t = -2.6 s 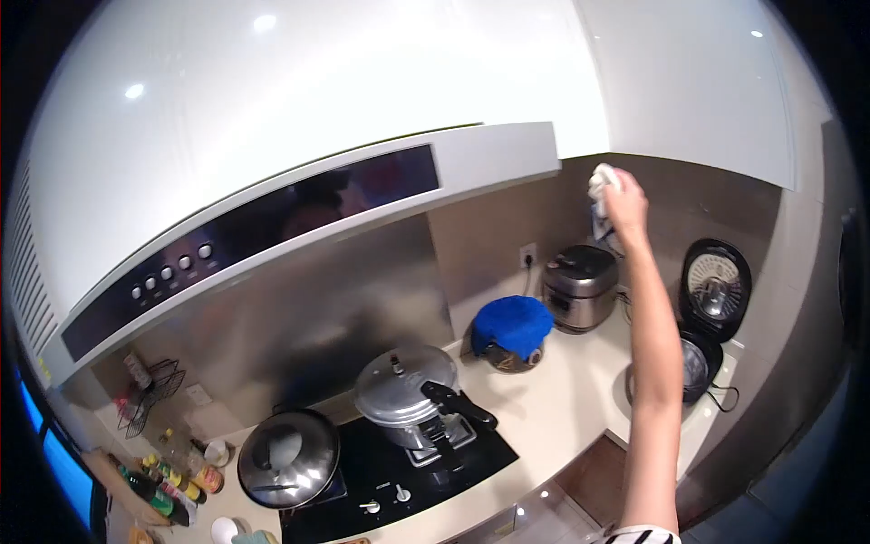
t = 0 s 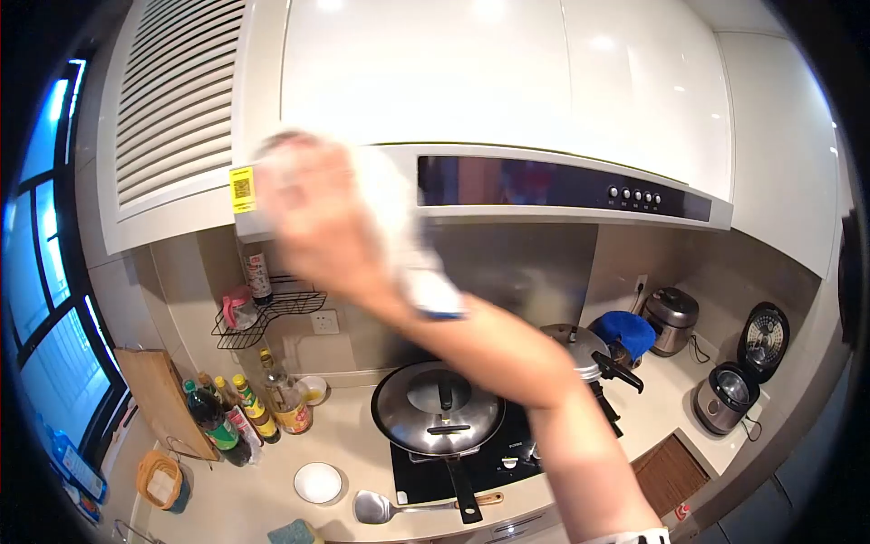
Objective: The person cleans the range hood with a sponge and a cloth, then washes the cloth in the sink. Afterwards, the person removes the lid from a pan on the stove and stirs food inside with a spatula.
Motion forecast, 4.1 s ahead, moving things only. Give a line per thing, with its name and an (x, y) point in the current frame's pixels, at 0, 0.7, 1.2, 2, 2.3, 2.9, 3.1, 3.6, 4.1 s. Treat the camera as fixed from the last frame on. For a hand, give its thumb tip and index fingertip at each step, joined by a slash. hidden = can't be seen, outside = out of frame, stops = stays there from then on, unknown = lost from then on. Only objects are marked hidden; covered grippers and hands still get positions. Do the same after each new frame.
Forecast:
white cloth with blue trim: hidden (647, 278) (610, 387) (571, 394) (575, 394) (622, 336) (656, 243) (293, 192) (366, 205)
yellow and green sponge: hidden (267, 345) (510, 145) (525, 138) (530, 131) (550, 146) (393, 126) (222, 486) (270, 505)

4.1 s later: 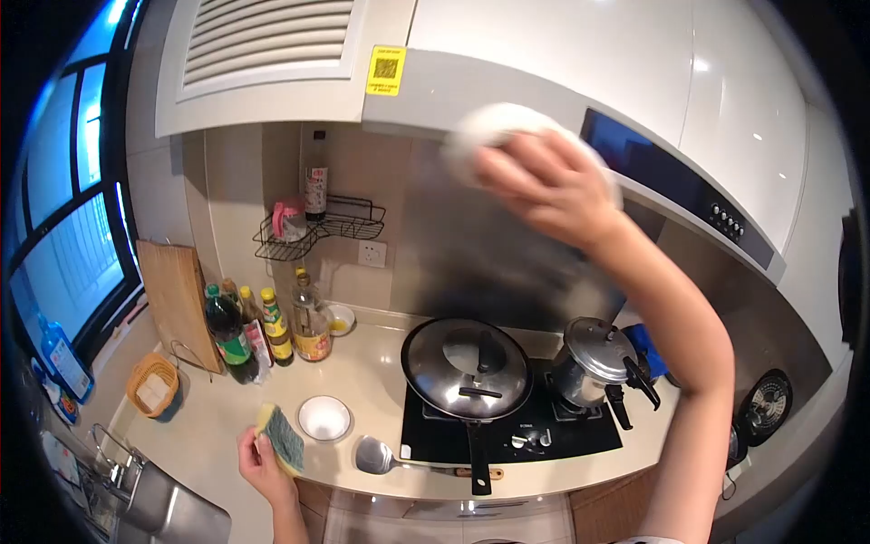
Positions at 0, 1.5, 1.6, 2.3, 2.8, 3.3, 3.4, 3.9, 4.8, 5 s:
white cloth with blue trim: (510, 136) (693, 408) (692, 408) (692, 429) (678, 435) (709, 453) (714, 454) (721, 435) (711, 432) (717, 427)
yellow and green sponge: (281, 439) (413, 150) (541, 181) (671, 236) (602, 201) (740, 276) (758, 287) (727, 257) (719, 238) (733, 252)
left hand: (261, 437)/(261, 431) (385, 136)/(395, 139) (475, 151)/(483, 157) (639, 208)/(637, 203) (596, 194)/(594, 190) (732, 263)/(732, 261) (747, 277)/(749, 275) (728, 235)/(729, 231) (709, 221)/(702, 214) (714, 222)/(713, 221)
right hand: (521, 191)/(504, 177) (698, 431)/(694, 418) (694, 429)/(692, 416) (693, 446)/(692, 435) (677, 448)/(677, 439) (706, 464)/(707, 457) (710, 466)/(713, 458) (718, 446)/(721, 439) (709, 442)/(711, 437) (715, 437)/(718, 432)

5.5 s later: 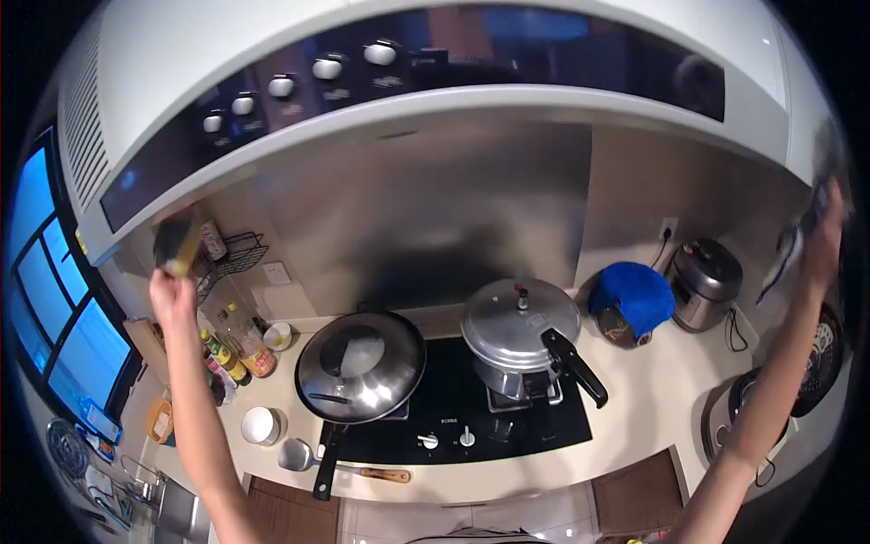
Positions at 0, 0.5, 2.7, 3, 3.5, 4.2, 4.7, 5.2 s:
white cloth with blue trim: (809, 211) (344, 34) hidden (683, 41) (123, 278) hidden hidden (402, 515)
yellow and green sponge: (177, 242) (174, 433) (231, 464) (250, 469) (247, 495) (258, 482) (270, 458) (228, 477)
left hand: (159, 258)/(165, 245) (158, 441)/(161, 433) (235, 472)/(227, 459) (226, 471)/(230, 465) (214, 491)/(217, 484) (233, 476)/(236, 469) (226, 454)/(228, 446) (208, 480)/(208, 477)
right hand: (816, 200)/(820, 169) (335, 51)/outside unknown

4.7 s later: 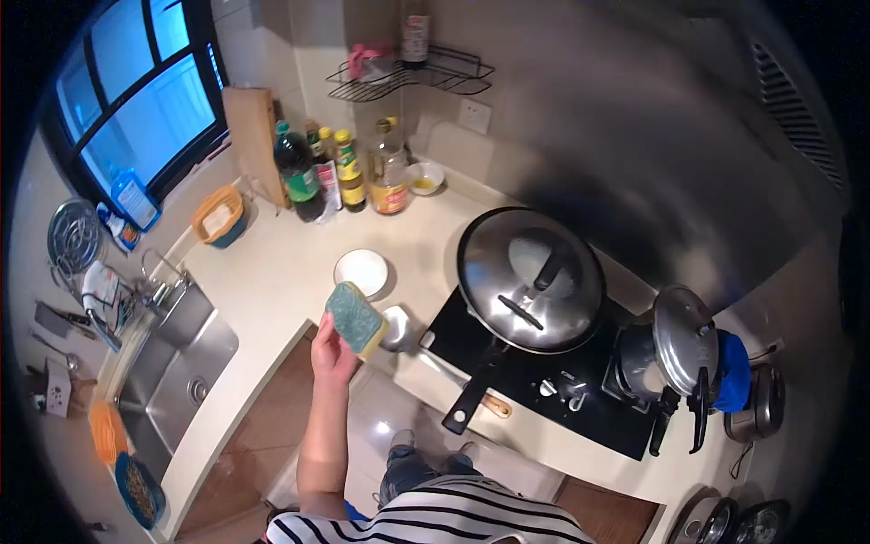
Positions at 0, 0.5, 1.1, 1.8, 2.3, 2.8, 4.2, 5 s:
white cloth with blue trim: hidden (494, 458) (340, 405) (310, 385) (299, 396) (172, 414) (184, 380) (157, 380)
yellow and green sponge: (356, 320) (272, 306) (225, 351) hidden hidden (246, 356) stops
chrome faucet lever: hidden hidden (150, 307) (150, 307) (150, 307) (150, 307) (162, 287) (153, 306)
left hand: (326, 317)/(332, 305) (253, 312)/(255, 308) (207, 359)/(208, 356) (300, 368)/(313, 371) (288, 384)/(303, 382) (160, 413)/(168, 407) (178, 363)/(185, 370) (143, 380)/(139, 372)

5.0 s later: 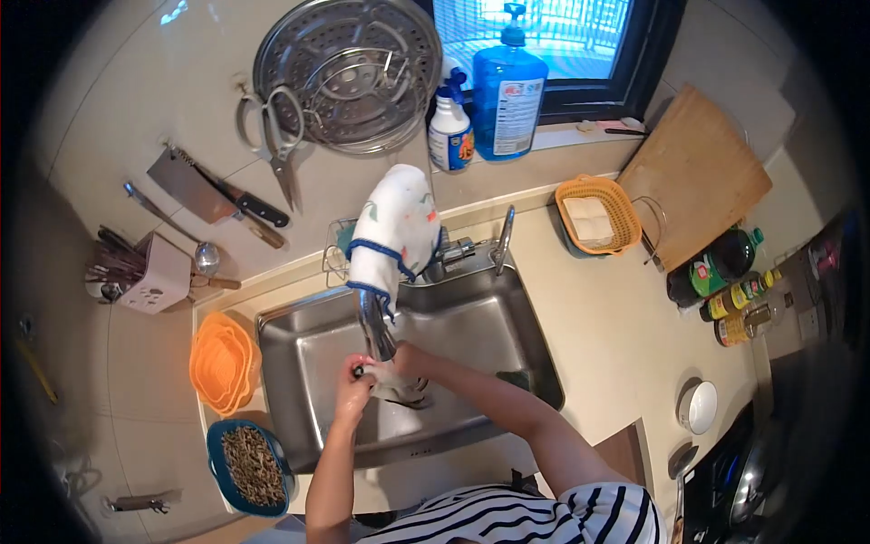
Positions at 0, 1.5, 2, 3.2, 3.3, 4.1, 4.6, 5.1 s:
white cloth with blue trim: (397, 384) (380, 383) (404, 394) (405, 391) (411, 409) (371, 385) (400, 359) (412, 372)
left hand: (372, 377)/(367, 360) (342, 369)/(352, 362) (382, 375)/(382, 371) (390, 368)/(402, 368) (392, 363)/(402, 362) (368, 403)/(352, 384) (393, 350)/(394, 348) (400, 372)/(417, 363)
right hand: (373, 363)/(380, 361) (392, 368)/(395, 366) (377, 361)/(385, 355) (373, 401)/(375, 383) (374, 385)/(379, 367) (389, 386)/(383, 365) (449, 300)/(463, 273) (422, 375)/(424, 337)

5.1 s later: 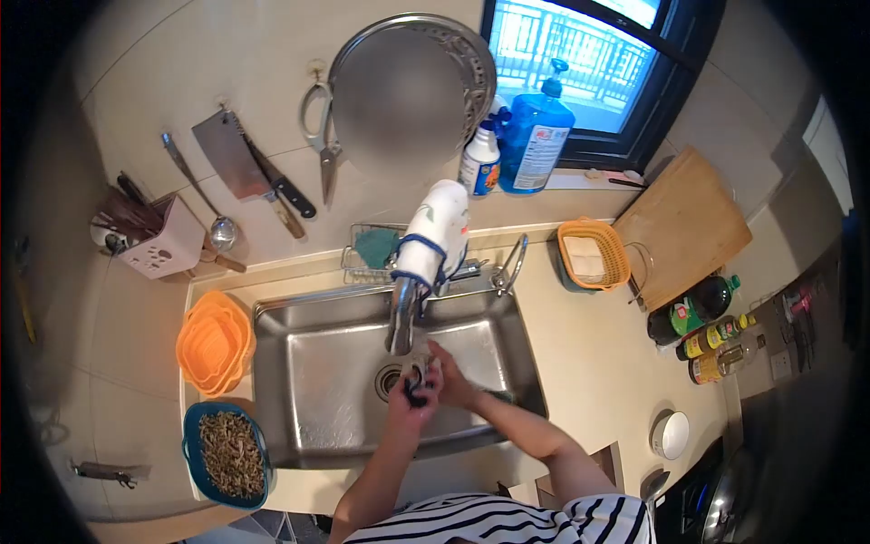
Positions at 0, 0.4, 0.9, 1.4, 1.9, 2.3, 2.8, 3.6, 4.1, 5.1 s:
white cloth with blue trim: (416, 374) (415, 402) (417, 426) (413, 427) (406, 407) (408, 404) (389, 392) (443, 407) (413, 420) outside
metal spatula with wooden handle: (654, 487) (654, 487) (654, 487) (654, 487) (654, 487) (654, 487) (654, 487) (654, 487) (654, 487) (649, 516)
left hand: (406, 372)/(424, 365) (428, 416)/(427, 412) (413, 417)/(423, 418) (427, 437)/(422, 433) (407, 417)/(406, 400) (409, 413)/(402, 398) (369, 370)/(373, 368) (406, 391)/(409, 398) (367, 410)/(368, 410) outside
right hand: (421, 380)/(430, 343) (427, 394)/(410, 391) (420, 416)/(410, 404) (418, 419)/(412, 412) (408, 420)/(407, 411) (414, 386)/(413, 391) (413, 413)/(405, 379) (460, 388)/(448, 387) (451, 405)/(447, 396) outside

